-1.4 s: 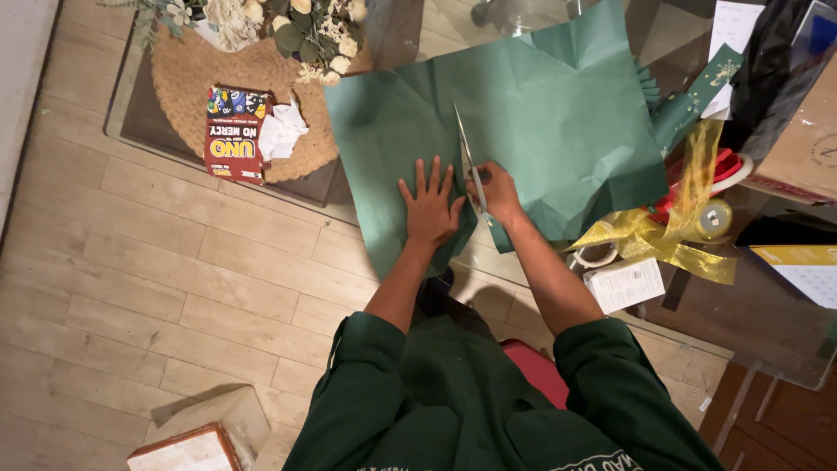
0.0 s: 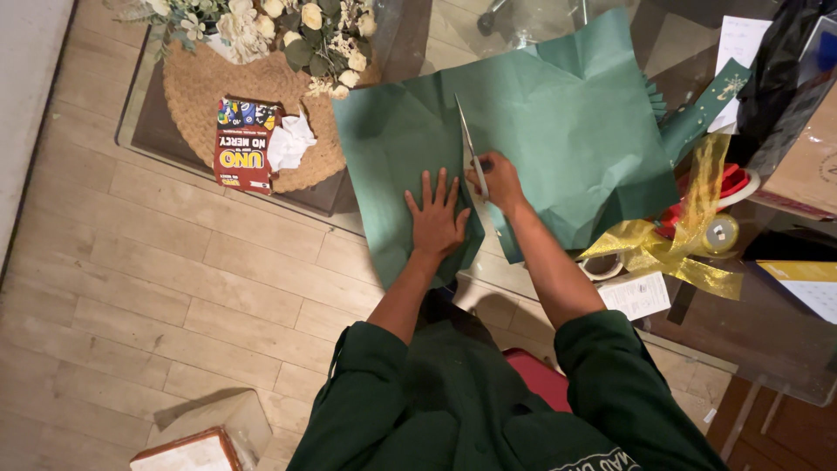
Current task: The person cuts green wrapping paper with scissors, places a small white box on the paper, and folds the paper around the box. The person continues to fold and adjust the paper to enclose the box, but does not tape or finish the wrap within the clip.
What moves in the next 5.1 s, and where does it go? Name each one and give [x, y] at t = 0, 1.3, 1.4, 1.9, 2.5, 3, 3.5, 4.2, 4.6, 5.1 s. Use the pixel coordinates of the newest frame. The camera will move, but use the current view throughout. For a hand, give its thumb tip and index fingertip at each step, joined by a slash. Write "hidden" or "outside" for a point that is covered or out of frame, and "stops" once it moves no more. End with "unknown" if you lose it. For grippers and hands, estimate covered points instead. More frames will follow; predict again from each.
silver scissors with grey handles: [472, 153] [470, 133] [470, 132] [493, 118] [555, 147] [545, 201] stops
small white box: [636, 297] [636, 297] [636, 297] [636, 297] [636, 297] [640, 320] [632, 307] [432, 227] [435, 249] [413, 238]
smaller green wrapping paper piece: [405, 177] [408, 176] [409, 175] [413, 175] [434, 177] [441, 184] [444, 227] stops
large green wrapping paper sheet: [565, 137] [565, 137] [565, 137] [585, 133] [577, 247] stops
left hand: [468, 210]/[455, 179] [468, 210]/[455, 179] [468, 211]/[455, 179] [467, 212]/[456, 180] [480, 232]/[468, 186] [477, 238]/[477, 208] [388, 246]/[374, 227] [402, 264]/[394, 246] [389, 245]/[388, 223] [394, 257]/[387, 218]
right hand: [467, 171]/[473, 166] [460, 151]/[470, 146] [462, 149]/[471, 145] [477, 130]/[493, 128] [542, 181]/[557, 167] [617, 296]/[684, 322] [605, 295]/[670, 310] [416, 241]/[445, 202] [419, 245]/[473, 228] [416, 233]/[434, 218]

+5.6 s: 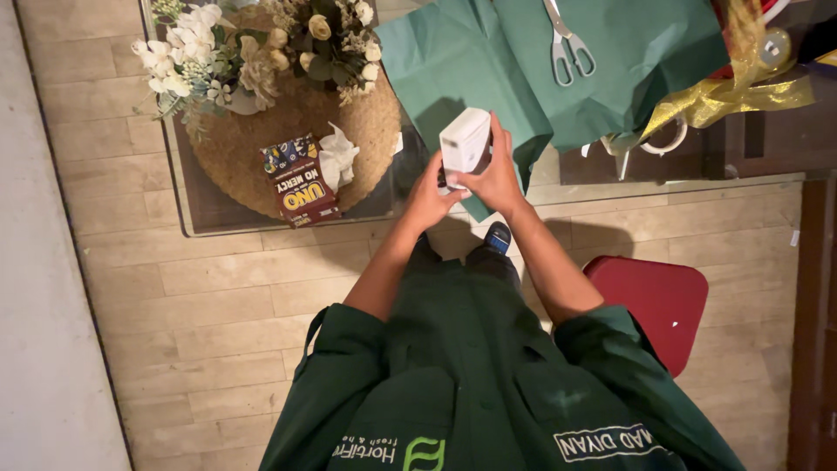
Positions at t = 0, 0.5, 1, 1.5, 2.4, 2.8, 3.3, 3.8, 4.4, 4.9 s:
small white box: [466, 144] [485, 171] [483, 177] [483, 178] [487, 179] [479, 169] [460, 144] [457, 138] [457, 141] [458, 133]
left hand: [470, 197]/[447, 145] [467, 206]/[457, 165] [460, 209]/[452, 167] [453, 204]/[449, 194] [469, 202]/[457, 178] [472, 196]/[450, 168] [459, 169]/[440, 151] [457, 159]/[439, 140] [450, 175]/[434, 116] [449, 162]/[426, 111]
right hand: [451, 176]/[492, 114] [490, 185]/[493, 150] [487, 195]/[491, 159] [488, 192]/[492, 158] [491, 194]/[490, 166] [487, 183]/[485, 152] [470, 153]/[468, 133] [467, 141]/[468, 112] [481, 180]/[453, 139] [478, 154]/[454, 120]

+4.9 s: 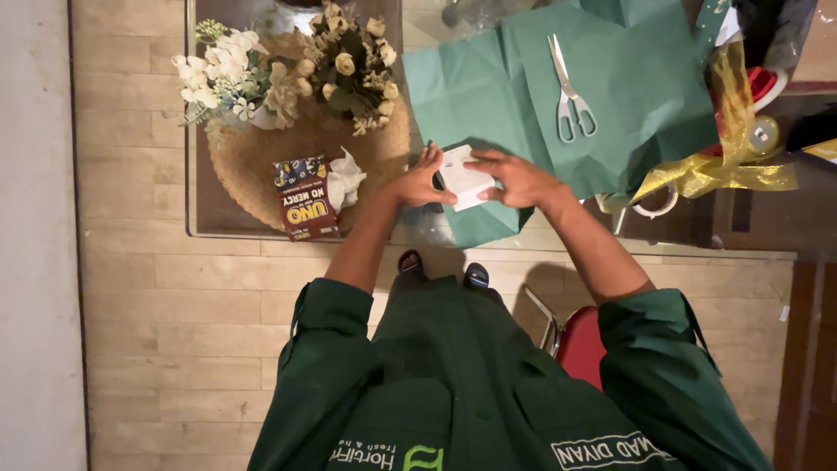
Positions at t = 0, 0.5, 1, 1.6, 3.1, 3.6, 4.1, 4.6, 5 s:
small white box: [466, 177] [474, 162] [468, 155] [456, 126] stops
left hand: [453, 201]/[437, 150] [458, 161]/[456, 158] [447, 148]/[450, 154] [453, 141]/[441, 132] [443, 129]/[430, 125] [440, 130]/[428, 134] [454, 129]/[422, 124] stops
right hand: [483, 199]/[463, 164] [483, 158]/[475, 143] [468, 167]/[472, 138] [460, 130]/[463, 109] [457, 125]/[484, 96] [462, 143]/[471, 108] [463, 133]/[467, 113] [512, 110]/[526, 90] [577, 135]/[592, 116]

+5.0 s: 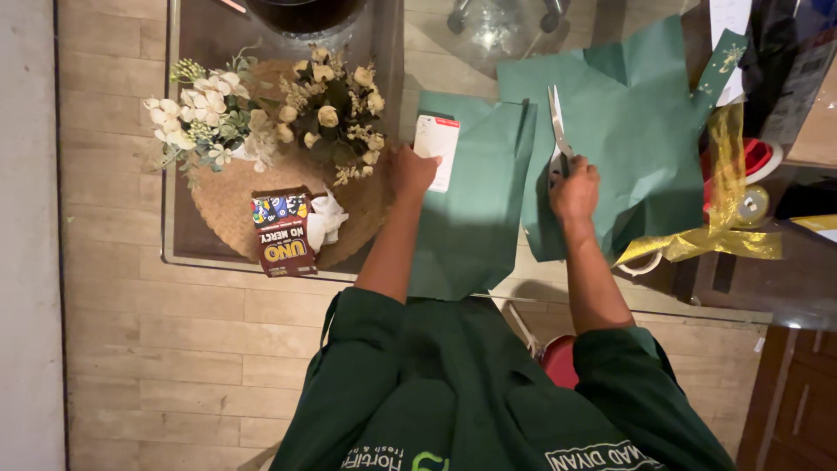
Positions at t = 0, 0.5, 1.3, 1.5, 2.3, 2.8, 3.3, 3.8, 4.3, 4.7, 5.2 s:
silver scissors with grey handles: [560, 144] [570, 150] [505, 117] [504, 116] [505, 117] [527, 120] [559, 139] [589, 147] [654, 129] [707, 111] [520, 293]
small white box: [435, 152] [441, 152] [449, 147] [450, 148] [452, 147] [453, 143] [459, 145] [475, 136] [454, 125] stops
smaller green wrapping paper piece: [471, 194] [471, 194] [471, 194] [471, 194] [471, 194] [471, 194] [471, 194] [471, 194] [602, 222] [580, 189] [560, 198]
left hand: [439, 159]/[413, 149] [444, 160]/[418, 149] [452, 156]/[429, 105] [453, 157]/[430, 107] [454, 157]/[430, 105] [453, 154]/[430, 103] [470, 164]/[439, 139] [494, 170]/[464, 133] [510, 149]/[508, 128] [485, 183]/[484, 184] [466, 231]/[461, 235]
right hand: [556, 177]/[572, 161] [569, 179]/[581, 157] [506, 123]/[500, 117] [506, 121]/[499, 119] [504, 121]/[498, 119] [533, 125]/[527, 125] [553, 163]/[565, 138] [571, 182]/[599, 156] [645, 177]/[671, 127] [691, 122]/[714, 96] [513, 333]/[504, 305]

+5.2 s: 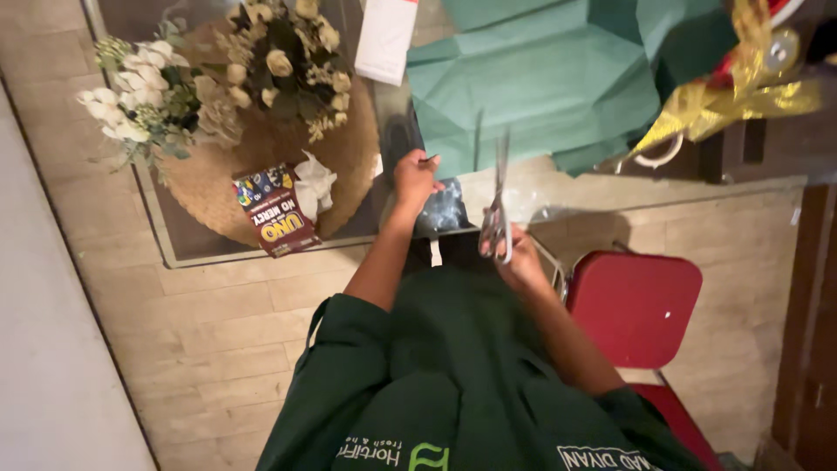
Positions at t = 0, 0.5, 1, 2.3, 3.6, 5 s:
silver scissors with grey handles: [500, 203] [465, 224] [466, 204] [461, 199] stops
smaller green wrapping paper piece: [530, 94] [529, 102] [527, 92] [523, 86] [518, 101] [510, 112]
left hand: [438, 156]/[434, 163] [441, 162]/[435, 164] [444, 161]/[441, 157] [439, 159]/[438, 153] [433, 150]/[427, 163] [422, 149]/[419, 163]
right hand: [502, 246]/[490, 222] [459, 242]/[462, 239] [460, 217]/[464, 217] [458, 214]/[461, 213] [456, 220]/[461, 220] [452, 220]/[458, 219]

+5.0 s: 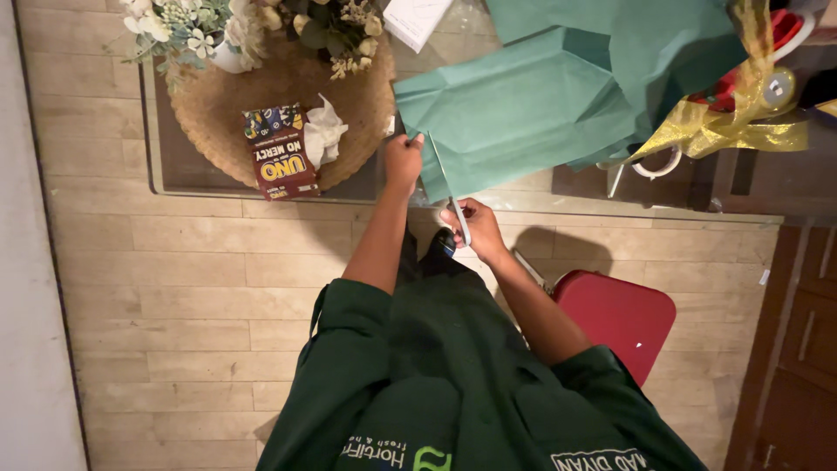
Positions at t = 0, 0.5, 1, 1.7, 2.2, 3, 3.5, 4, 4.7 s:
silver scissors with grey handles: [450, 195] [451, 197] [453, 196] [449, 194] [450, 203] [446, 188] [445, 182] stops
left hand: [422, 137]/[417, 151] [425, 135]/[423, 144] [426, 135]/[424, 140] [422, 135]/[422, 139] [412, 125]/[413, 126] [414, 124]/[416, 124] [413, 120]/[414, 122] [415, 122]/[416, 122] [408, 117]/[406, 123]

